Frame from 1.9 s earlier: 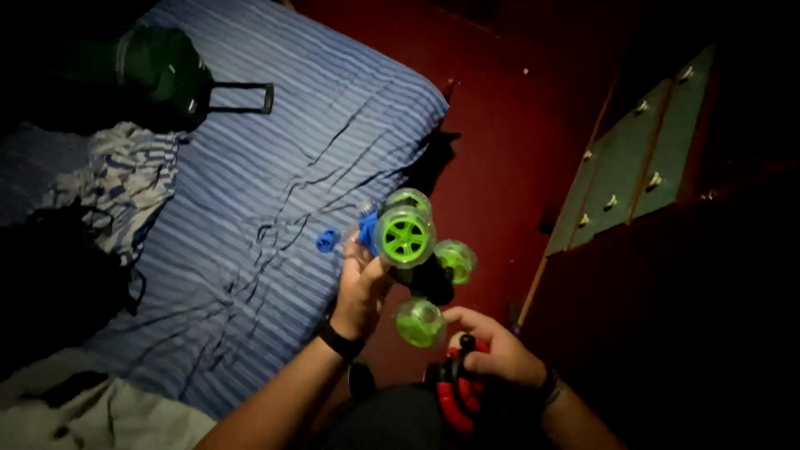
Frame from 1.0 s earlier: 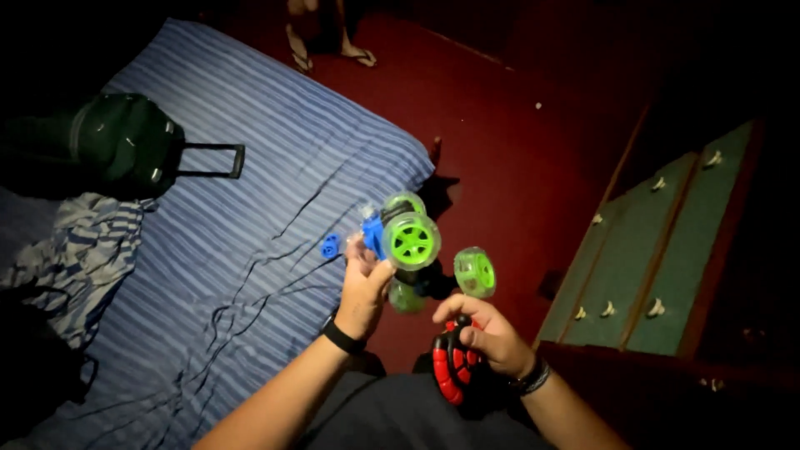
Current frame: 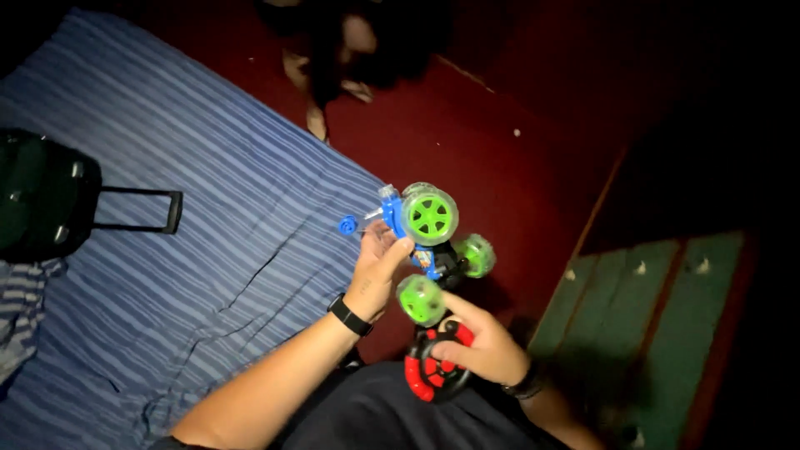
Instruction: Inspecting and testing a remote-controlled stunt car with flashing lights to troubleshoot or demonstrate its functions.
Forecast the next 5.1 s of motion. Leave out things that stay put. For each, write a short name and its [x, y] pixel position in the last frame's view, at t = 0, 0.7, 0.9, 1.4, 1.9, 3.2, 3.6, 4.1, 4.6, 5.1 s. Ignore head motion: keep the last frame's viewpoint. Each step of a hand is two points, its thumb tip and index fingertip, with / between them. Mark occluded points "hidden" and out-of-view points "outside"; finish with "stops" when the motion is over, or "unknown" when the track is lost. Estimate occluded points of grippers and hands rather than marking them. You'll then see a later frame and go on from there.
toy stunt car with green wheels: [422, 245] [388, 193] [376, 204] [399, 216] [374, 246] [415, 232] [399, 239] [391, 223] [318, 181] [294, 183]
red and black round remote control: [436, 363] [479, 224] [478, 205] [546, 231] [505, 272] [493, 307] [480, 305] [467, 284] [477, 295] [472, 235]
left hand: [406, 242]/[395, 221] [350, 188]/[367, 192] [344, 199]/[357, 199] [351, 206]/[363, 178] [316, 248]/[396, 210] [363, 258]/[380, 233] [355, 268]/[378, 256] [359, 246]/[370, 210] [304, 207]/[314, 180] [281, 206]/[287, 199]
right hand: [430, 347]/[424, 290] [485, 202]/[468, 199] [487, 195]/[465, 181] [547, 200]/[525, 213] [491, 274]/[461, 238] [463, 284]/[421, 237] [458, 281]/[424, 222] [450, 256]/[442, 228] [473, 270]/[453, 275] [477, 215]/[462, 206]

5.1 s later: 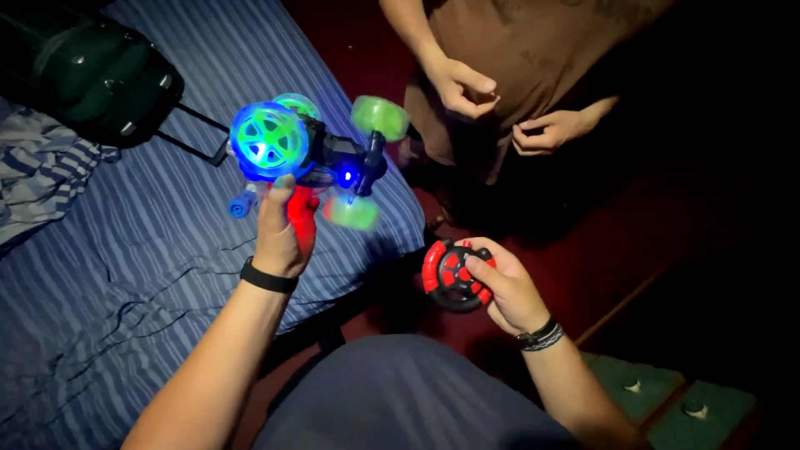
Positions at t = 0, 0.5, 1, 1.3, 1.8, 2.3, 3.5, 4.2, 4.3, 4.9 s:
toy stunt car with green wheels: [312, 157] [316, 161] [327, 171] [329, 164] [328, 161] [320, 156] [350, 156] [362, 152] [366, 154] [384, 162]
red and black round remote control: [458, 275] [461, 272] [468, 281] [464, 281] [449, 281] [432, 330] [433, 332] [445, 330] [448, 329] [458, 340]
left hand: [292, 172]/[300, 169] [302, 175]/[304, 164] [356, 198]/[332, 164] [350, 202]/[309, 154] [350, 197]/[301, 150] [346, 192]/[315, 157] [370, 196]/[334, 160] [376, 196]/[352, 156] [386, 197]/[360, 160] [404, 201]/[370, 158]
right hand: [469, 257]/[460, 244] [474, 245]/[462, 241] [463, 262]/[467, 252] [457, 266]/[460, 252] [443, 283]/[452, 257] [424, 337]/[429, 301] [425, 342]/[430, 309] [435, 324]/[443, 307] [438, 321]/[445, 304] [453, 327]/[458, 316]

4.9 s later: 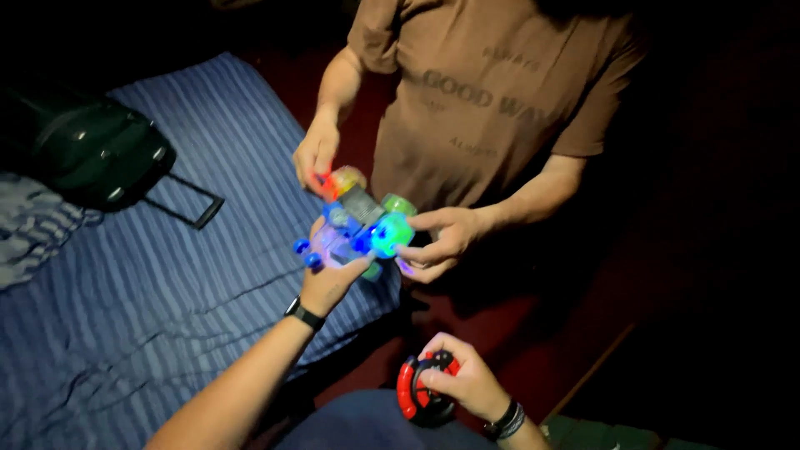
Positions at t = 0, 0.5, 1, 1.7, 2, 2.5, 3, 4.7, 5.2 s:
toy stunt car with green wheels: [358, 221] [355, 225] [356, 237] [354, 220] [348, 204] [350, 176] [337, 98] stops
red and black round remote control: [428, 389] [425, 385] [423, 385] [419, 384] [417, 383] [416, 381] [402, 385] outside outside
left hand: [374, 254]/[344, 215] [373, 261]/[326, 213] [335, 221]/[339, 225] [364, 237]/[347, 208] [345, 235]/[333, 201] [349, 240]/[306, 194] [328, 439]/[321, 424] outside unknown
right hand: [423, 376]/[427, 365] [420, 372]/[422, 358] [418, 370]/[417, 358] [412, 367]/[412, 358] [409, 366]/[410, 358] [409, 363]/[407, 356] [391, 368]/[391, 363] outside outside

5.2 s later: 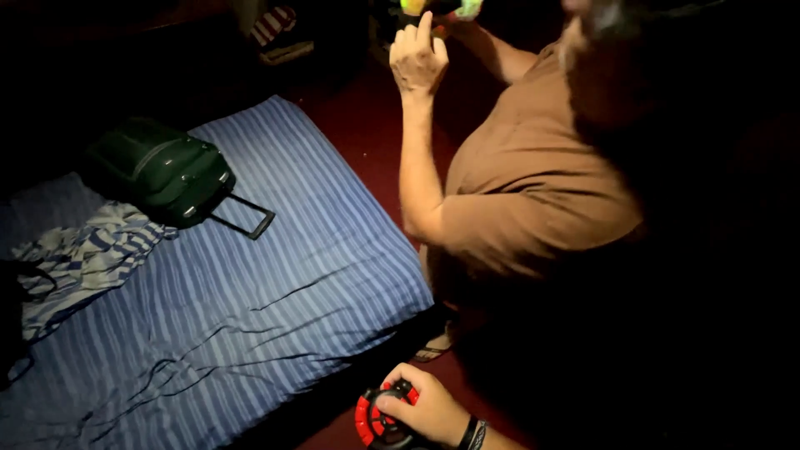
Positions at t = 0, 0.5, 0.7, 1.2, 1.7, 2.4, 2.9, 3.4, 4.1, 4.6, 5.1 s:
red and black round remote control: [386, 416] [445, 398] [456, 396] [472, 397] [445, 396] [367, 420] [384, 418] [479, 400] [491, 401] [468, 413] [446, 412]
right hand: [380, 402]/[386, 394] [437, 393]/[440, 379] [449, 387]/[450, 375] [466, 380]/[465, 373] [438, 383]/[440, 373] [358, 412]/[365, 400] [376, 420]/[382, 401] [472, 397]/[472, 380] [483, 396]/[483, 379] [460, 408]/[461, 390] [439, 406]/[441, 390]

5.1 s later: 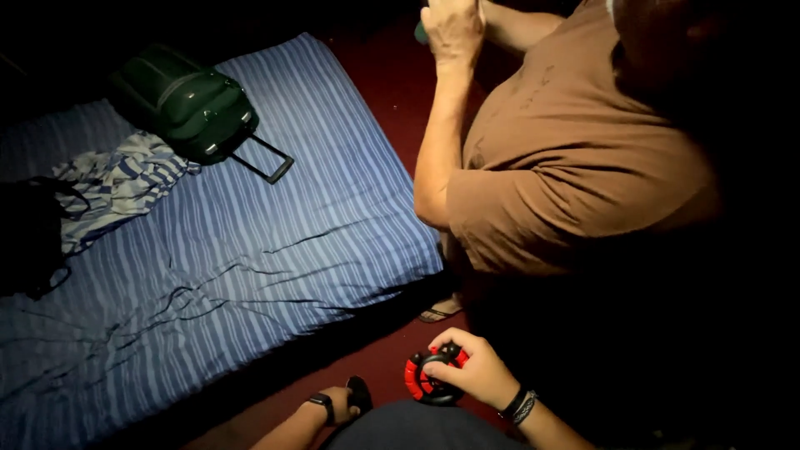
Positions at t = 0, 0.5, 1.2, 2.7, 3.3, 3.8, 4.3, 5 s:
toy stunt car with green wheels: hidden [402, 90] [402, 90] [402, 90] [402, 90] [402, 90] [402, 90] [379, 112]
red and black round remote control: [434, 375] [386, 361] [397, 366] [483, 347] [381, 326] [312, 327] [318, 300] [326, 272]
left hand: [359, 410]/[350, 399] [318, 397]/[312, 390] [328, 381]/[324, 372] [401, 408]/[393, 405] [376, 350]/[379, 347] [297, 327]/[319, 327] [322, 283]/[332, 282] [328, 226]/[332, 252]
right hand: [428, 368]/[432, 354] [377, 356]/[386, 343] [388, 364]/[398, 350] [477, 351]/[472, 333] [376, 333]/[377, 314] [302, 338]/[311, 319] [302, 296]/[313, 282] [413, 106]/[439, 71]

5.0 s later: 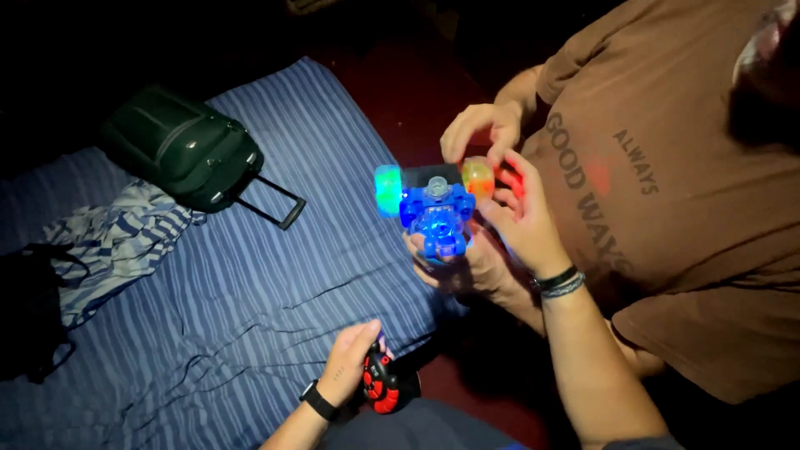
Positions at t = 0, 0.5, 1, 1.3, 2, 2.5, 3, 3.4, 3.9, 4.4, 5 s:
toy stunt car with green wheels: [436, 201] [439, 210] [404, 262] [412, 291] [388, 305] [386, 339] [394, 352] [392, 357] [394, 361] [403, 371] [381, 350]
red and black round remote control: [381, 379] [347, 307] [333, 309] [328, 327] [305, 317] [295, 339] [298, 356] [306, 343] [295, 356] [288, 372] [293, 346]
left hand: [377, 322]/[384, 351] [370, 271]/[358, 221] [364, 301]/[361, 210] [366, 329]/[367, 235] [344, 318]/[350, 255] [333, 355]/[354, 280] [336, 380]/[363, 298] [335, 363]/[366, 308] [339, 379]/[376, 302] [341, 367]/[370, 312] [332, 372]/[371, 316]
right hand: [480, 200]/[505, 154] [486, 208]/[493, 161] [442, 275]/[456, 206] [442, 302]/[472, 246] [431, 327]/[453, 241] [472, 299]/[433, 315] [445, 308]/[439, 336] [447, 327]/[444, 342] [452, 334]/[452, 356] [515, 338]/[476, 328] [460, 337]/[439, 345]

